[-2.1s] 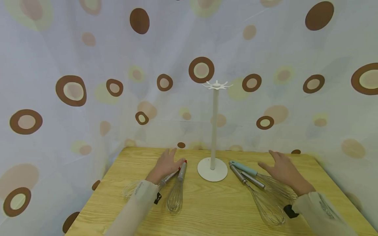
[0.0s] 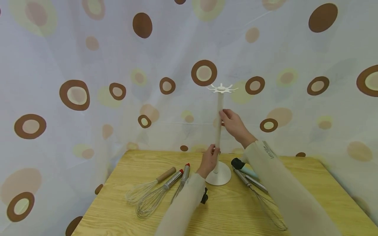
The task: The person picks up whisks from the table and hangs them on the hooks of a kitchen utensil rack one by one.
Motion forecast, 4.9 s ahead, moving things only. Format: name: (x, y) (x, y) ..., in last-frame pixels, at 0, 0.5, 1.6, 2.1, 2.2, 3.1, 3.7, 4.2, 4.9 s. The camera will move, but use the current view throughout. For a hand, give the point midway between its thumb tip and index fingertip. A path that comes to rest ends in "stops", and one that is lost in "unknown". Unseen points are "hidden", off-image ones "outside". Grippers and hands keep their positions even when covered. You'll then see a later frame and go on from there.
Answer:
white utensil rack: (219, 135) (218, 137) (219, 145) (220, 149) (220, 150) (218, 156) (217, 159) stops
left hand: (222, 146) (223, 149) (224, 159) (225, 163) (225, 164) (224, 171) (222, 174) (222, 170) (207, 131)
right hand: (222, 111) (219, 114) (220, 121) (220, 124) (221, 125) (220, 132) (217, 135) (222, 140) (240, 162)

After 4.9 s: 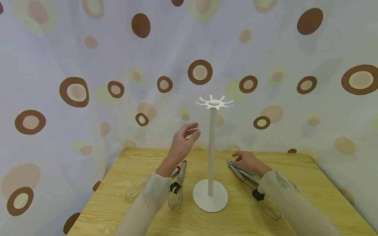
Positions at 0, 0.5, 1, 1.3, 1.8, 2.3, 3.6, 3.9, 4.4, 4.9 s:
large steel whisk: (251, 189) (251, 189) (251, 189) (248, 189) (248, 190) (248, 188) (235, 154) (235, 147) (233, 144) (232, 145)
left hand: (203, 127) (201, 108) (204, 106) (207, 107) stops
right hand: (235, 158) (235, 165) (237, 168) (236, 171) (236, 172) (238, 170) (235, 136) (237, 132) (235, 128) (232, 130)

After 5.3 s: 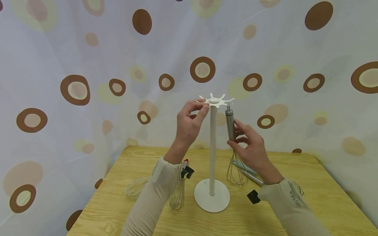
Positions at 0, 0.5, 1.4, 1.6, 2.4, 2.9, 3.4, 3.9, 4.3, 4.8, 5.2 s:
large steel whisk: (233, 147) (229, 146) (216, 147) stops
small steel whisk: (260, 183) (260, 183) (260, 183) (260, 183) (260, 183) (260, 183) (261, 187) (260, 188) (258, 189) (254, 182) (247, 172)
right hand: (233, 131) (229, 132) (239, 133) (241, 136) (251, 168) (253, 173) (255, 174) (254, 177) (252, 178) (248, 170) (244, 161)

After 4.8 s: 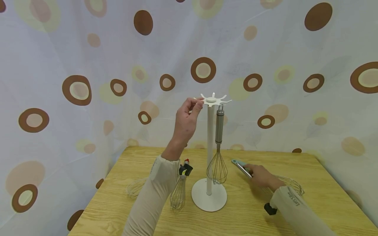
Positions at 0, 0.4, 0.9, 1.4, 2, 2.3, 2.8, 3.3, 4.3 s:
small steel whisk: (255, 180) (248, 170) (244, 160) (242, 150) (238, 140) (236, 136) (232, 132) (231, 131) (224, 134)
right hand: (248, 170) (244, 160) (242, 149) (242, 140) (239, 130) (237, 126) (234, 122) (232, 120) (227, 124)

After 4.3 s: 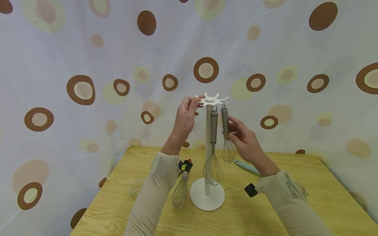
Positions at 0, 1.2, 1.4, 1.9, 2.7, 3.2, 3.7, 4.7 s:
small steel whisk: (226, 134) (218, 135) stops
whisk with light blue handle: (261, 173) (261, 173) (261, 173) (261, 173) (261, 173) (263, 174) (261, 176) (255, 159)
right hand: (230, 125) (247, 140) (249, 145) (251, 160) (252, 166) (253, 167) (250, 171) (249, 148)

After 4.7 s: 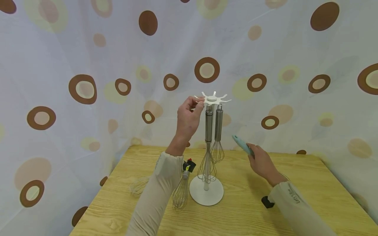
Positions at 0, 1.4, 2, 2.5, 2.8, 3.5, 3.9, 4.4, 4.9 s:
whisk with light blue handle: (256, 159) (242, 136) (241, 136) (239, 136) (238, 136) (229, 135) (227, 136) stops
left hand: (207, 102) (207, 103) (206, 103) (206, 103) (207, 102) (206, 103) (207, 103) (200, 116) (190, 139)
right hand: (250, 148) (240, 122) (239, 121) (237, 121) (235, 122) (230, 123) (229, 124) (234, 124) (235, 106)

